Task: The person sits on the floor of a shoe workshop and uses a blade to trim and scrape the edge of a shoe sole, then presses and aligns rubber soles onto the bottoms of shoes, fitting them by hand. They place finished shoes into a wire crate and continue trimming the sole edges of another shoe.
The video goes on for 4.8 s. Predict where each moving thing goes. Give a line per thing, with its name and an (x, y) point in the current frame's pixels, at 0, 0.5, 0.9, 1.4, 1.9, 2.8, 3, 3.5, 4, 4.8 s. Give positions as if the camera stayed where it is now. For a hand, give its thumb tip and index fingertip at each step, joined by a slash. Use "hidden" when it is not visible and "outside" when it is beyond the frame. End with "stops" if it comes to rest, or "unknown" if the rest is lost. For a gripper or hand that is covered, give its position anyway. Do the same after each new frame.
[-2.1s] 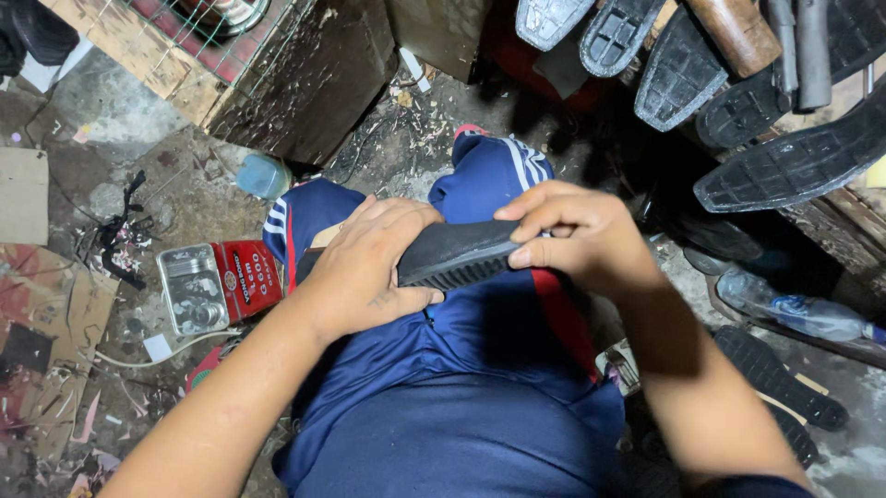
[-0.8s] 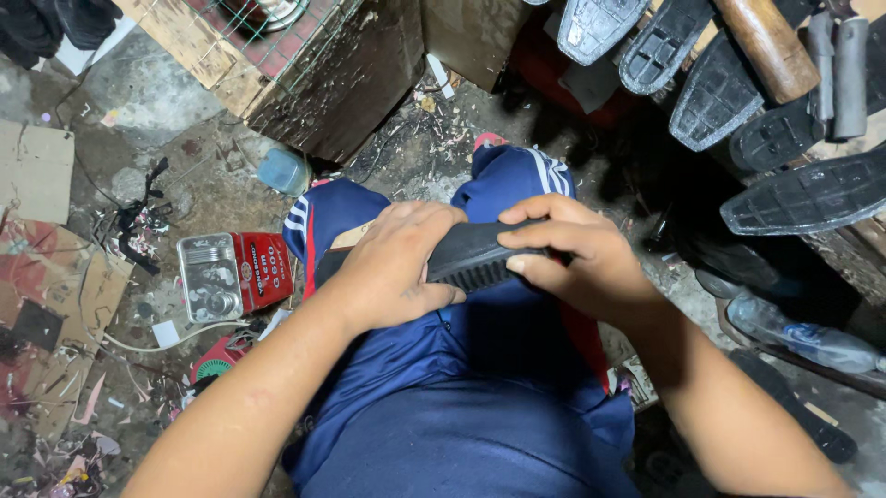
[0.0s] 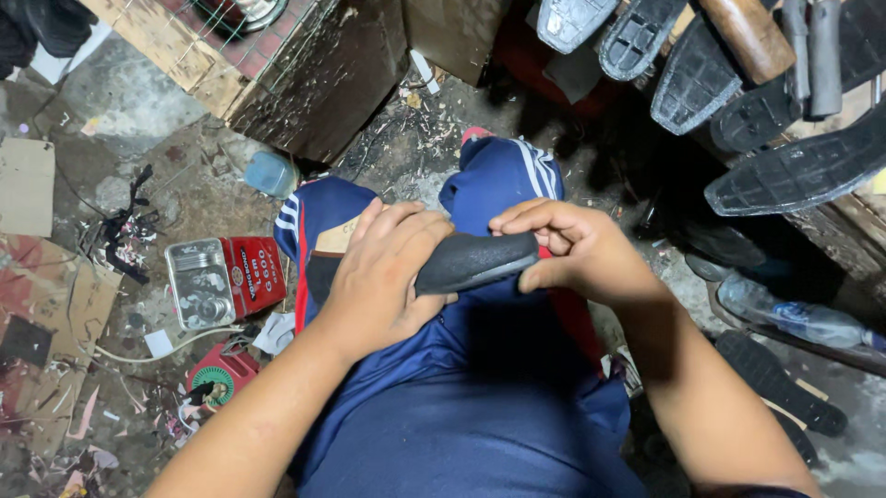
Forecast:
black loafer with brown strap: (438, 263) (430, 263) (387, 270) (358, 270) (354, 256) (379, 233) (368, 241) (376, 244) (387, 236) (398, 238)
wooden-handled cobbler's hammer: (742, 28) (742, 28) (742, 28) (742, 28) (742, 28) (581, 152) (513, 255) (592, 370) (492, 283) (607, 338)
left hand: (448, 301)/(449, 230) (410, 323)/(392, 232) (351, 322)/(312, 263) (335, 318)/(295, 264) (318, 282)/(294, 244) (302, 227)/(299, 217) (304, 232)/(300, 225) (300, 237)/(298, 229) (309, 231)/(310, 223) (317, 237)/(311, 227)
right hand: (521, 289)/(506, 232) (525, 249)/(518, 211) (483, 247)/(473, 217) (379, 297)/(382, 232) (374, 265)/(375, 196) (508, 233)/(527, 189) (475, 324)/(478, 291) (426, 373)/(444, 310) (483, 328)/(515, 303) (513, 356)/(511, 321)

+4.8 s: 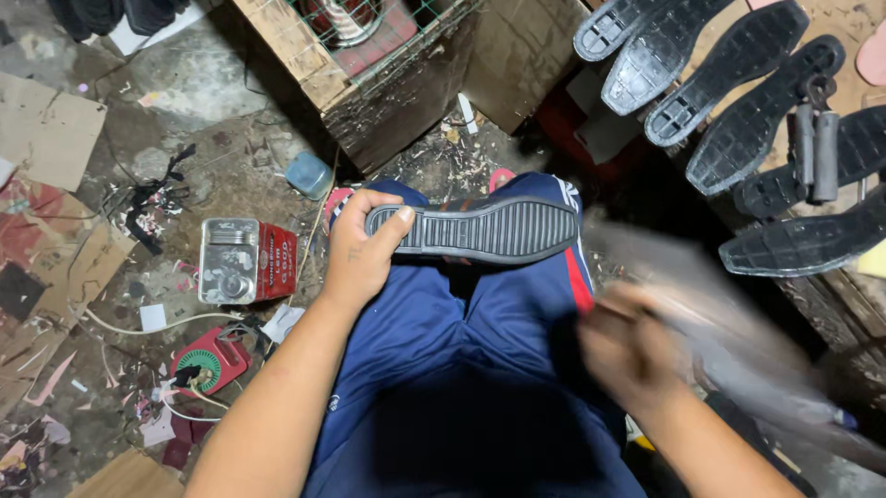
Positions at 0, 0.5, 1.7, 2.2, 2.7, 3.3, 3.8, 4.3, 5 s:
black loafer with brown strap: (473, 231) (474, 231) (451, 263) (423, 293) (420, 288) (420, 289) (420, 295) (398, 277) (380, 264)
wooden-handled cobbler's hammer: (662, 329) (627, 279) (606, 282) (482, 252) (441, 210) (466, 247) (508, 276) (440, 200) (420, 207)
left hand: (407, 216)/(399, 209) (408, 210)/(402, 202) (394, 176)/(392, 209) (379, 178)/(378, 230) (386, 166)/(387, 210) (386, 171)/(386, 215) (394, 238)/(398, 228) (378, 228)/(383, 226) (373, 211)/(362, 224)
right hand: (587, 328)/(583, 303) (613, 309)/(632, 293) (586, 320)/(584, 274) (479, 254)/(483, 264) (423, 246)/(466, 230) (459, 281)/(486, 270) (498, 287)/(512, 282) (444, 246)/(466, 241) (432, 259)/(451, 239)

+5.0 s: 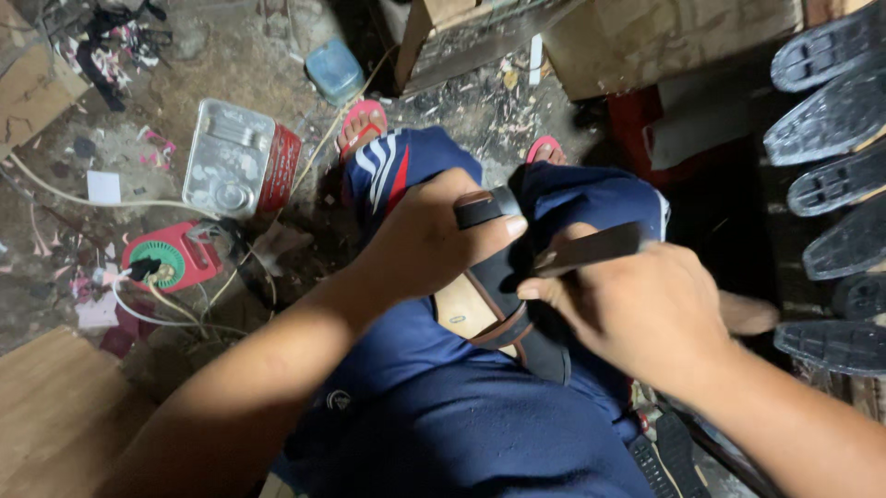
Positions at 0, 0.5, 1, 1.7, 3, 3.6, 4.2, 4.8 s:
black loafer with brown strap: (504, 293) (501, 293) (508, 285) (501, 277) (590, 456) (482, 339) (449, 263) (454, 238)
wooden-handled cobbler's hammer: (609, 263) (610, 252) (617, 199) (596, 204) (758, 461) (609, 447) (571, 382) (556, 385)
left hand: (518, 228)/(483, 227) (506, 218)/(473, 219) (505, 198)/(477, 214) (483, 179)/(471, 204) outside/(632, 460) (453, 380)/(485, 373) (423, 322)/(441, 265) (428, 292)/(435, 244)
right hand: (555, 296)/(583, 277) (551, 275)/(571, 269) (554, 244)/(565, 236) (539, 209)/(568, 195) (662, 459)/(701, 467) (527, 450)/(565, 444) (500, 377)/(521, 378) (487, 368)/(521, 371)

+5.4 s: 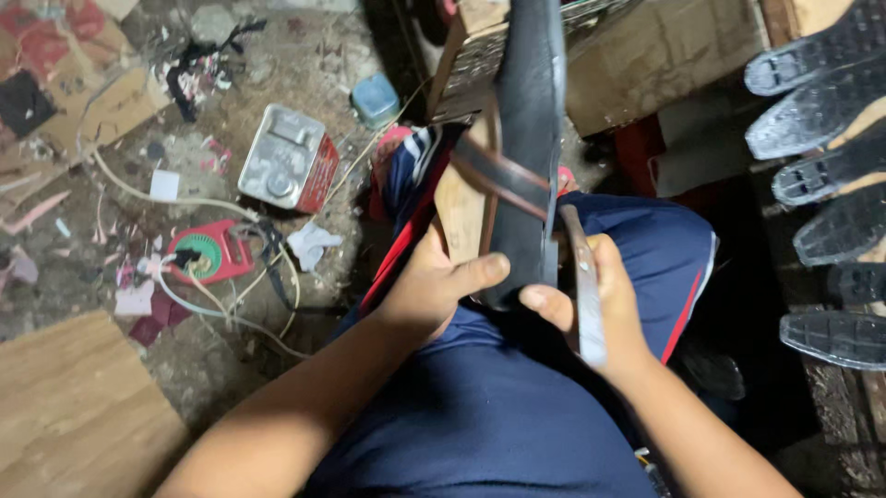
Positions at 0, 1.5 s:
black loafer with brown strap: (509, 159) (573, 237)
wooden-handled cobbler's hammer: (584, 284) (651, 283)
left hand: (489, 247)/(500, 190) (590, 196)/(583, 198)
right hand: (530, 292)/(568, 258) (594, 297)/(611, 297)

